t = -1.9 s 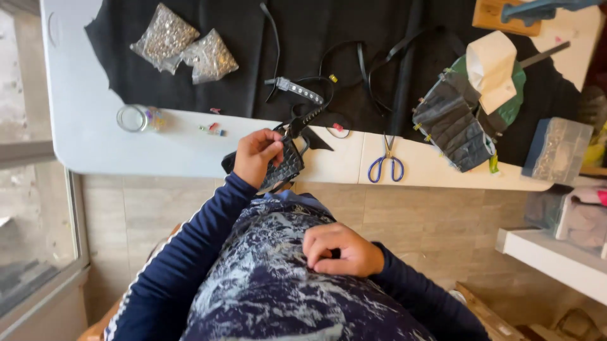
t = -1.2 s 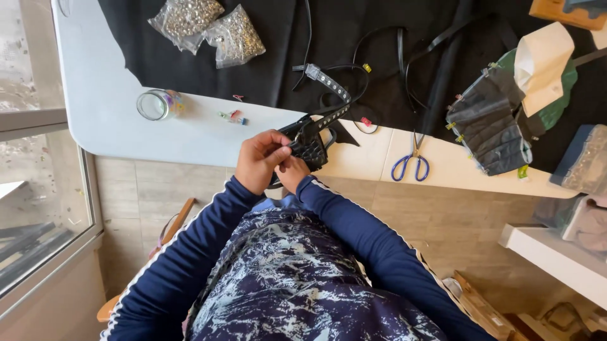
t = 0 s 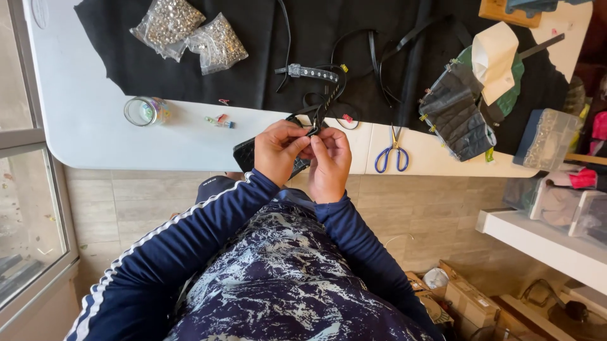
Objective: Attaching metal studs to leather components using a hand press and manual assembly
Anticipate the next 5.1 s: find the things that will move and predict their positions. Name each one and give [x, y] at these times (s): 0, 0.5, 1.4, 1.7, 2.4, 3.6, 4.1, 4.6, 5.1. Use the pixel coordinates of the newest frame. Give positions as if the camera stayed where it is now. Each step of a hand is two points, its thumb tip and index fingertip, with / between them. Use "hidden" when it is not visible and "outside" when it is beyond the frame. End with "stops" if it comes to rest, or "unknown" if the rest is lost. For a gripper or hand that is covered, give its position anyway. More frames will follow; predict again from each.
black leather bag with studded strap: [249, 155] [247, 156] [272, 149] [272, 147] [267, 142] [269, 142] [260, 142] [244, 143] [231, 140]
left hand: [304, 135]/[302, 129] [309, 138]/[307, 130] [311, 185]/[321, 183] [312, 177]/[322, 175] [306, 163]/[314, 165] [310, 186]/[309, 187] [304, 179]/[302, 171] [277, 182]/[273, 178] [254, 195]/[256, 187]
right hand: [314, 136]/[321, 133] [317, 135]/[328, 130] [329, 168]/[328, 180] [314, 174]/[322, 172] [309, 180]/[313, 168] [304, 187]/[311, 179] [297, 182]/[303, 175] [229, 86]/[224, 79] [213, 46]/[215, 52]

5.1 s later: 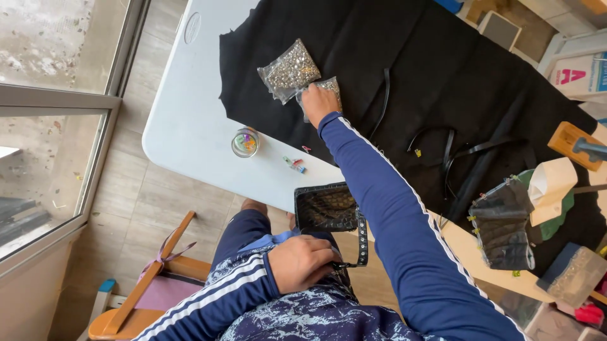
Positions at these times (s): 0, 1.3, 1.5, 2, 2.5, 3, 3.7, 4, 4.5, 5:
black leather bag with studded strap: [326, 207] [341, 224] [339, 226] [341, 227] [356, 234] [385, 247] [337, 235] [315, 220] [285, 200] [282, 191]
left hand: [334, 269]/[336, 260] [327, 274]/[334, 275] [330, 276]/[337, 277] [329, 276]/[337, 277] [355, 275]/[356, 271] [394, 290]/[390, 288] [357, 286]/[357, 275] [330, 263]/[332, 260] [298, 237]/[300, 236] [292, 229]/[289, 231]
right hand: [311, 96]/[311, 101] [316, 89]/[316, 90] [321, 91]/[315, 93] [318, 92]/[317, 93] [363, 177]/[357, 176] [394, 223]/[393, 216] [340, 142]/[341, 139] [282, 108]/[277, 98] [279, 87]/[282, 85] [280, 87]/[281, 88]

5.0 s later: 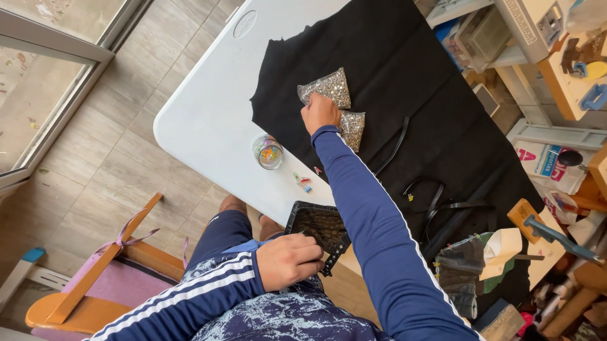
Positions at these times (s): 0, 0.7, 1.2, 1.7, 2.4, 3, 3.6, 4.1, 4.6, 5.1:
black leather bag with studded strap: [318, 224] [320, 230] [345, 243] [379, 272] [370, 280] [373, 282] [377, 284] [373, 278] [366, 264] [377, 273]
left hand: [324, 264]/[317, 265] [326, 271]/[324, 269] [352, 293]/[354, 278] [400, 317]/[389, 320] [402, 325]/[389, 328] [406, 329]/[392, 332] [408, 332]/[389, 334] [408, 317]/[401, 317] [388, 309]/[398, 294] [386, 312]/[394, 298]
right hand: [310, 108]/[311, 109] [308, 104]/[315, 110] [353, 191]/[351, 182] [387, 302]/[390, 301] [396, 315]/[398, 321] [404, 322]/[405, 332] [399, 326]/[401, 335] [406, 334]/[414, 298] [394, 302]/[394, 285] [407, 317]/[405, 290]

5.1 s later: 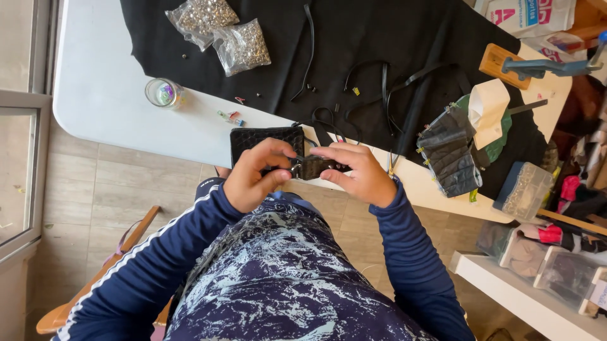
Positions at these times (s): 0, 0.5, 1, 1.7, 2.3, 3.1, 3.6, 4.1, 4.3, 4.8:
black leather bag with studded strap: [266, 139] [284, 152] [280, 159] [293, 162] [318, 157] [288, 156] [288, 155] [279, 143] [280, 144] [266, 142]
left hand: [292, 173]/[295, 157] [304, 175]/[301, 133] [271, 156]/[267, 140] [314, 155]/[309, 136] [337, 170]/[337, 153] [288, 150]/[273, 155] [280, 155]/[265, 159] [317, 179]/[311, 168] [313, 181]/[309, 171] [297, 179]/[296, 171]
right hand: [319, 171]/[312, 148] [311, 147]/[307, 125] [318, 147]/[317, 129] [315, 139]/[311, 134] [306, 155]/[295, 130] [314, 165]/[309, 162] [330, 162]/[329, 148] [330, 180]/[330, 164] [327, 177]/[324, 171] [308, 173]/[304, 165]

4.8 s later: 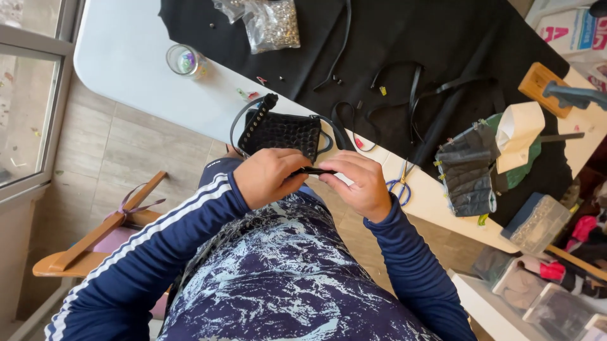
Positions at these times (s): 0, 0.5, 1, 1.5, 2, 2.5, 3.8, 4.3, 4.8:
black leather bag with studded strap: [283, 134] [269, 123] [267, 115] [273, 112] [276, 129] [285, 141] [287, 145] stops
left hand: [308, 176]/[309, 168] [279, 168]/[278, 164] [260, 145]/[262, 141] [279, 142]/[282, 136] [298, 162]/[293, 157] [306, 175]/[299, 176] [318, 184]/[317, 177] [322, 188]/[322, 176] [326, 190]/[327, 177]
right hand: [321, 173]/[318, 165] [283, 85]/[281, 77] [304, 69]/[301, 65] [282, 137]/[281, 144] [299, 155]/[301, 161] [310, 172]/[310, 175] [322, 181]/[329, 181] [328, 181]/[331, 173] [331, 186]/[335, 174]

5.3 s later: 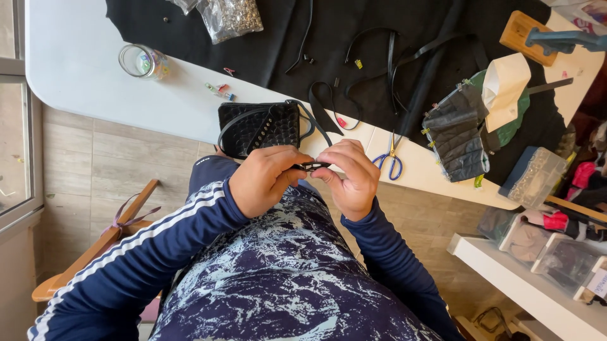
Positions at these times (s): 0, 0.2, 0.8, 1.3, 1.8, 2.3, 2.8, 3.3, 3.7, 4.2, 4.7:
black leather bag with studded strap: [259, 127] [260, 126] [265, 128] [261, 131] [259, 133] [256, 133] [253, 135] [240, 125] [196, 110] [167, 96] [157, 92]
left hand: [306, 169]/[310, 161] [309, 171]/[312, 156] [316, 171]/[315, 158] [313, 177]/[315, 163] [309, 181]/[312, 169] [301, 181]/[299, 173] [298, 179]/[297, 179] [287, 165]/[274, 166] [241, 149]/[232, 157] [186, 144]/[186, 154] [178, 138]/[176, 147]
right hand: [310, 170]/[319, 156] [311, 165]/[325, 165] [316, 167]/[322, 161] [310, 172]/[319, 174] [304, 174]/[320, 158] [295, 179]/[307, 176] [290, 181]/[301, 179] [278, 163]/[285, 165] [225, 52]/[223, 50] [186, 2]/outside [178, 22]/[178, 26]

